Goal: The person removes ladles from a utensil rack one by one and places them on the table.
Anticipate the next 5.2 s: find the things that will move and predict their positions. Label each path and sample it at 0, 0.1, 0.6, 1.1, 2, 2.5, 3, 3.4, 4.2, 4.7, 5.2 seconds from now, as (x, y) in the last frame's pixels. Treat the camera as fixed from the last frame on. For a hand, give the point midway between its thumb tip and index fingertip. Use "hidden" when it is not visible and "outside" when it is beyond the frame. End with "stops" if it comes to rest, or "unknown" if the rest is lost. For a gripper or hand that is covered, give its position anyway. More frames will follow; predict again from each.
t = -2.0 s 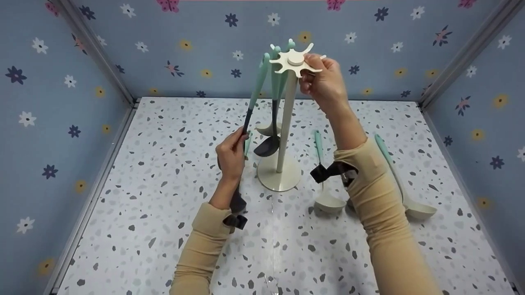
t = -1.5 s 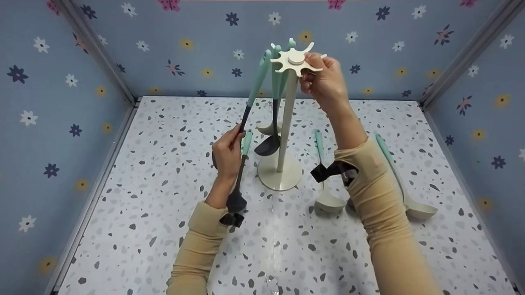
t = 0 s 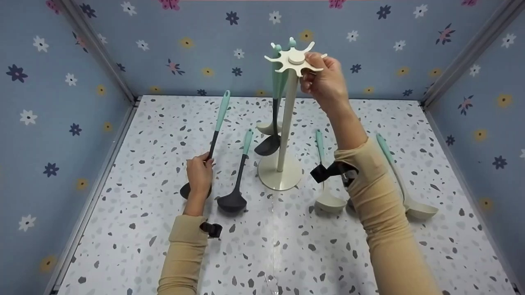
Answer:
black ladle with mint handle: (214, 141) (213, 143) (213, 153) (216, 161) (218, 166) stops
left hand: (206, 151) (205, 153) (205, 164) (208, 169) (207, 168) (207, 169) (213, 165) (225, 149) (252, 130) (263, 123) (269, 118)

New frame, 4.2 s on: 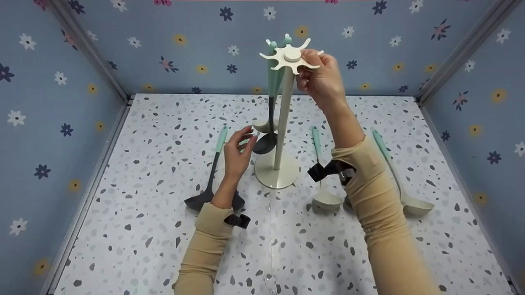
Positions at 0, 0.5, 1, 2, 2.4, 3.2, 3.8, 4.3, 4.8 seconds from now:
black ladle with mint handle: (272, 104) (272, 104) (271, 104) (270, 104) (267, 102) (252, 95) (224, 98) (205, 109) (192, 125)
left hand: (248, 128) (259, 121) (266, 116) (265, 116) (263, 113) (247, 108) (217, 112) (198, 122) (185, 136)

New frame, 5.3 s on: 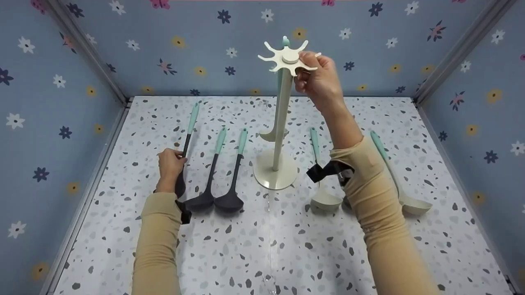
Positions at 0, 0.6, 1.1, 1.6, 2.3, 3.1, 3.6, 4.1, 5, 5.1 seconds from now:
black ladle with mint handle: (187, 142) (189, 155) (188, 161) (188, 164) (187, 164) hidden hidden hidden (185, 170) (185, 170)
left hand: (178, 152) (180, 163) (180, 169) (178, 171) (178, 172) (207, 124) (236, 92) (256, 54) (269, 61) (272, 62)
right hand: (292, 56) (291, 56) (291, 56) (292, 55) (292, 55) (306, 61) (305, 65) (303, 65) (310, 55) (311, 53)

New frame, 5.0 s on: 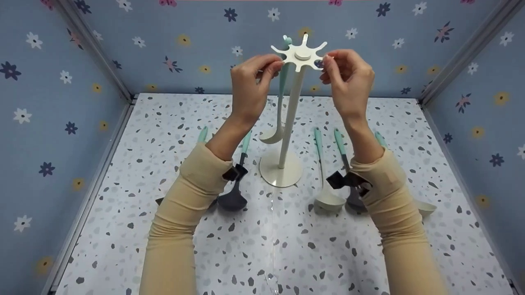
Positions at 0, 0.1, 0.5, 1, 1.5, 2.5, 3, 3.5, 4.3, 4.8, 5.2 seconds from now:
cream ladle with mint handle: (280, 100) (280, 100) (280, 100) (280, 100) (280, 100) (280, 100) (276, 109) (274, 109) (271, 109) (264, 106) (248, 102)
left hand: (277, 60) (280, 61) (295, 67) (302, 70) (277, 86) (268, 112) (270, 119) (270, 121) (265, 123) (258, 120) (241, 116)

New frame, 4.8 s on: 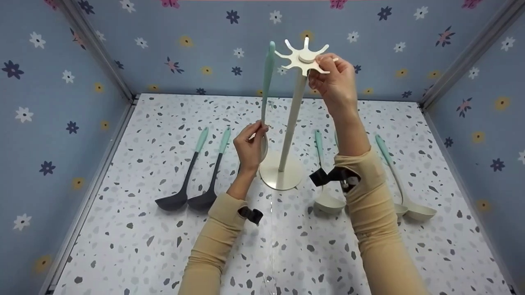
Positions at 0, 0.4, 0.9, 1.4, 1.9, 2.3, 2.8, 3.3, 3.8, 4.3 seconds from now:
cream ladle with mint handle: (264, 107) (247, 103) (219, 105) (196, 114) (176, 130) (166, 144) (162, 155) (163, 161) (166, 165) (166, 164)
left hand: (258, 121) (242, 117) (214, 117) (190, 124) (169, 137) (157, 150) (152, 164) (151, 168) stops

